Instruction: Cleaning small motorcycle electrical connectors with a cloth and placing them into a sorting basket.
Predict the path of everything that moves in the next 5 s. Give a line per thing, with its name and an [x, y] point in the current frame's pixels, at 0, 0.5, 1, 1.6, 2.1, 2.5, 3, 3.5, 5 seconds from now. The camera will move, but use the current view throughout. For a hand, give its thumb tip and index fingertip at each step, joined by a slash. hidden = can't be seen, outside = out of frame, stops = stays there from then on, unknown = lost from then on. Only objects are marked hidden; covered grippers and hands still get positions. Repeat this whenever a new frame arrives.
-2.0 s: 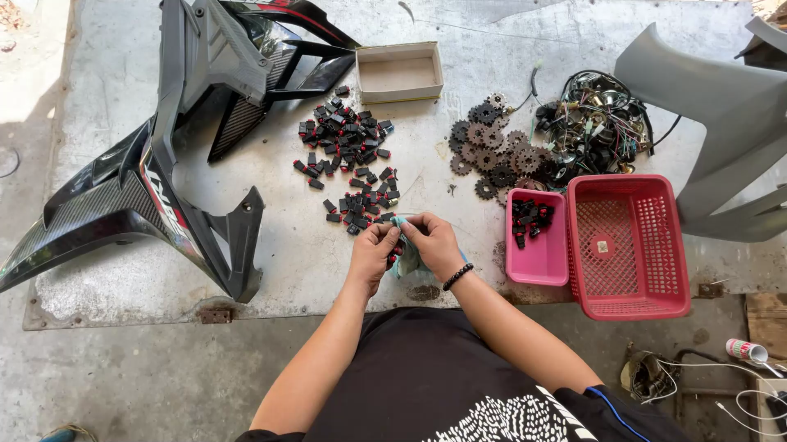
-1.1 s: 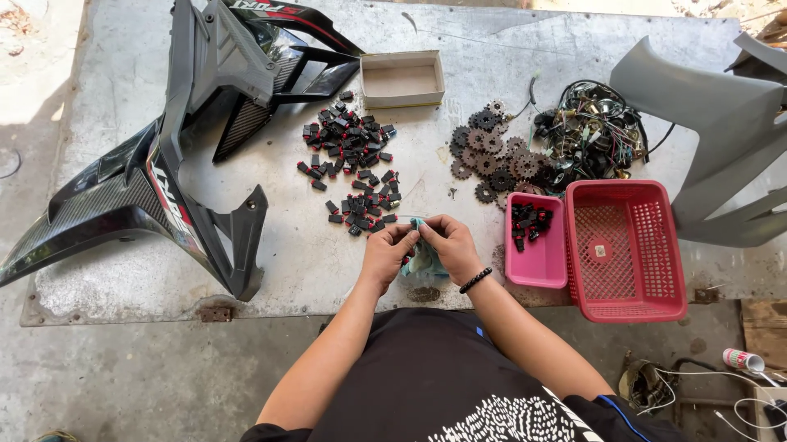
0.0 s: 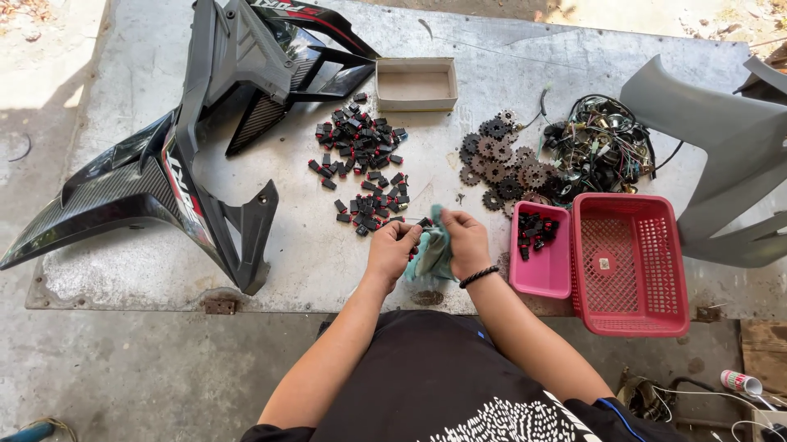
teal cleaning cloth: [429, 249] [431, 245] [431, 248] [434, 257] [453, 260] [485, 263] [511, 264] [498, 263] [489, 261]
small black and red connector: [424, 223] [419, 221] [421, 223] [435, 226] [457, 217] [506, 222] hidden hidden hidden
small black and red connector: hidden hidden hidden hidden hidden hidden hidden [512, 225] [488, 227]
left hand: [418, 227]/[418, 233] [412, 225]/[417, 235] [419, 232]/[416, 240] [430, 234]/[425, 238] [450, 224]/[450, 232] [495, 225]/[494, 231] [539, 232]/[541, 230] [524, 228]/[524, 222] [498, 232]/[498, 233]
right hand: [445, 209]/[442, 217] [442, 209]/[440, 216] [442, 208]/[440, 219] [447, 212]/[436, 203] [471, 217]/[460, 216] [509, 228]/[509, 228] [563, 233]/[556, 238] [543, 230]/[538, 234] [527, 227]/[520, 235]

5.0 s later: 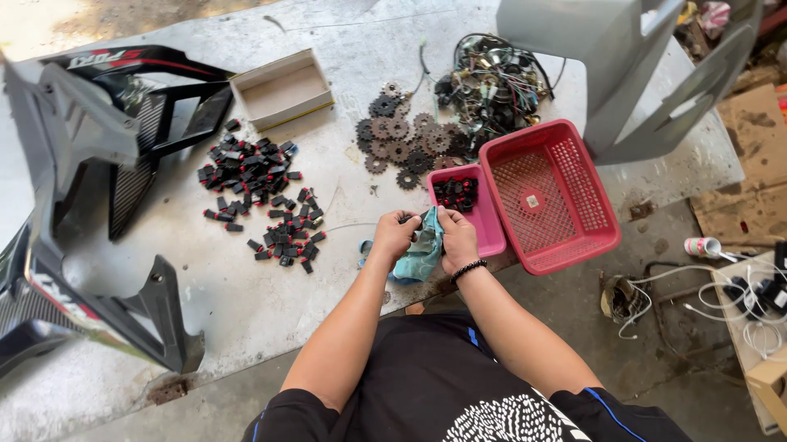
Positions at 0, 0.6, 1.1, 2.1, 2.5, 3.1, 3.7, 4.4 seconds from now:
teal cleaning cloth: [419, 252] [366, 269] [341, 285] [352, 286] stops
small black and red connector: [407, 219] [345, 256] [311, 268] [321, 265] stops
left hand: [417, 220]/[419, 220] [338, 262]/[342, 258] [315, 270]/[320, 266] [324, 267]/[329, 263] stops
right hand: [443, 206]/[440, 215] [358, 231]/[364, 239] [317, 260]/[315, 254] [329, 260]/[327, 254] [330, 258]/[331, 255] stops

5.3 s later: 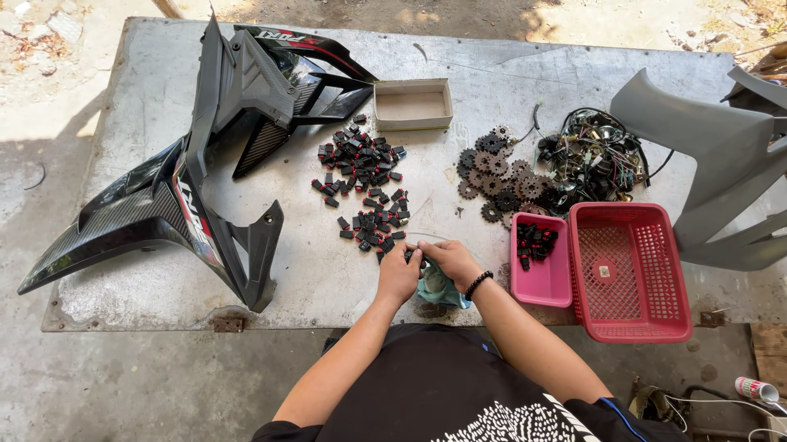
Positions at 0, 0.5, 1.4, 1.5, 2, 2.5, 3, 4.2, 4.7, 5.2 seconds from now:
teal cleaning cloth: [437, 284] [445, 280] [483, 281] [488, 284] [486, 282] [477, 279] [434, 274] [425, 279] stops
small black and red connector: [412, 250] [432, 243] [508, 241] [518, 243] hidden hidden hidden hidden hidden hidden
small black and red connector: hidden hidden hidden hidden [508, 249] [483, 246] [421, 250] [410, 251] [413, 251] [416, 250]
left hand: [418, 253]/[422, 255] [422, 243]/[426, 243] [495, 243]/[495, 243] [502, 251]/[498, 247] [514, 252]/[515, 253] [483, 248]/[488, 242] [417, 249]/[414, 250] [412, 258]/[410, 251] stops
right hand: [421, 242]/[423, 259] [453, 239]/[446, 235] [515, 243]/[516, 248] [523, 244]/[523, 250] [535, 248]/[522, 251] [500, 253]/[502, 245] [434, 243]/[431, 238] [418, 251]/[417, 243] [421, 242]/[428, 246] [429, 234]/[429, 247]

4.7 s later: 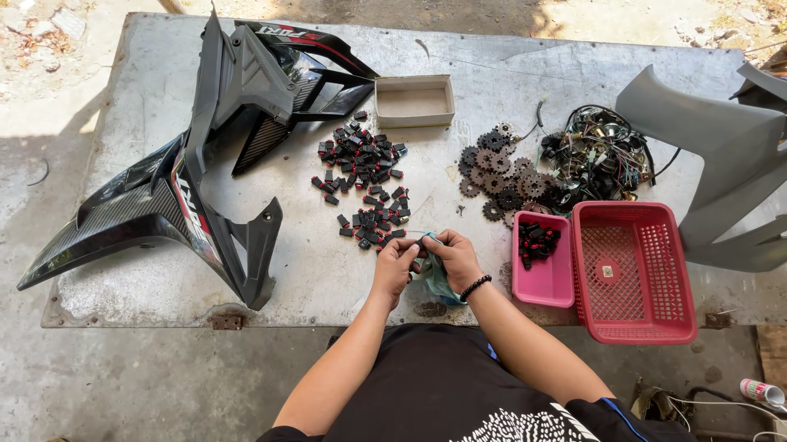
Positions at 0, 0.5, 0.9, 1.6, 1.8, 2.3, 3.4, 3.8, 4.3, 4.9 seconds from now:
right hand: [429, 237]/[436, 241] [437, 229]/[436, 242] [427, 238]/[426, 239] [438, 231]/[435, 242] [430, 232]/[429, 236] [421, 231]/[417, 234] [415, 229]/[421, 249] [427, 225]/[440, 236] [411, 237]/[409, 245] [430, 230]/[426, 239]

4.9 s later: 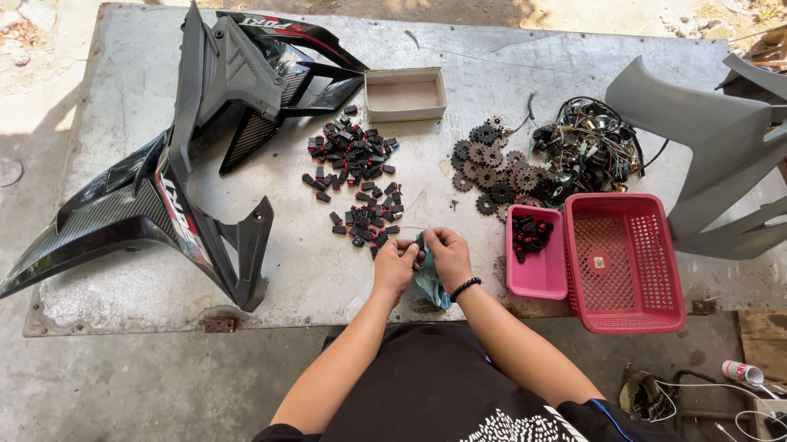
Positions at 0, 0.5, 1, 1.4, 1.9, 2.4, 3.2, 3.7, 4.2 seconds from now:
teal cleaning cloth: [430, 277] [449, 278] [498, 258] [502, 260] [482, 265] [493, 263] [438, 259] [416, 259] [420, 264]
small black and red connector: [419, 243] [452, 230] [521, 224] hidden hidden hidden hidden hidden hidden
small black and red connector: hidden hidden hidden hidden [507, 236] [506, 235] [420, 242] [400, 245] [404, 247]
left hand: [415, 246]/[414, 246] [445, 231]/[443, 230] [513, 225]/[514, 223] [514, 233]/[516, 220] [512, 240]/[507, 223] [511, 239]/[505, 233] [415, 244]/[413, 242] [397, 248]/[398, 248] [402, 246]/[403, 247]
right hand: [429, 229]/[424, 238] [459, 240]/[458, 235] [524, 225]/[524, 227] [535, 228]/[533, 236] [520, 239]/[516, 241] [529, 236]/[528, 244] [432, 238]/[431, 232] [404, 248]/[405, 242] [411, 247]/[415, 244]

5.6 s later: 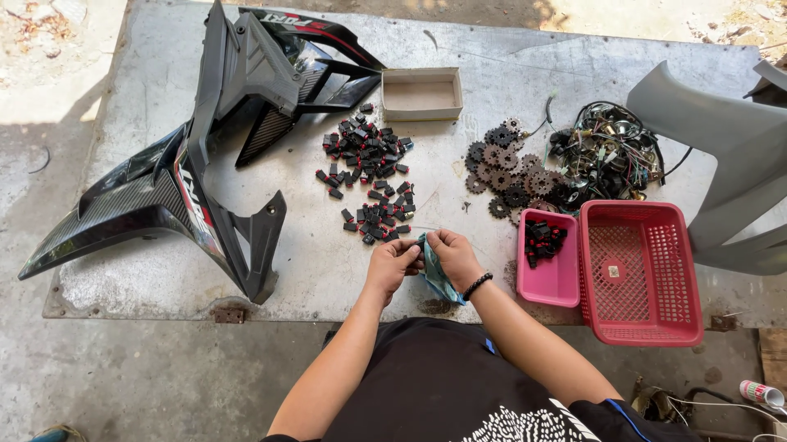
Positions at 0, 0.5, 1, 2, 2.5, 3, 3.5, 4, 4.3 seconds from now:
teal cleaning cloth: [435, 270] [433, 268] [426, 268] [433, 273] [433, 280] [441, 266] [487, 266] [519, 257] [510, 264]
small black and red connector: [418, 244] [414, 241] [411, 246] [416, 244] [423, 252] [430, 231] [504, 225] [541, 224] hidden
left hand: [416, 248]/[417, 244] [411, 247]/[412, 240] [412, 252]/[410, 239] [417, 248]/[414, 239] [425, 259]/[422, 250] [423, 237]/[423, 230] [500, 229]/[498, 222] [532, 229]/[528, 220] [528, 233]/[516, 225]
right hand: [428, 230]/[427, 244] [430, 229]/[426, 237] [414, 238]/[413, 238] [418, 240]/[415, 238] [429, 236]/[429, 255] [452, 222]/[454, 246] [518, 229]/[511, 231] [548, 226]/[545, 229] [540, 230]/[538, 234]

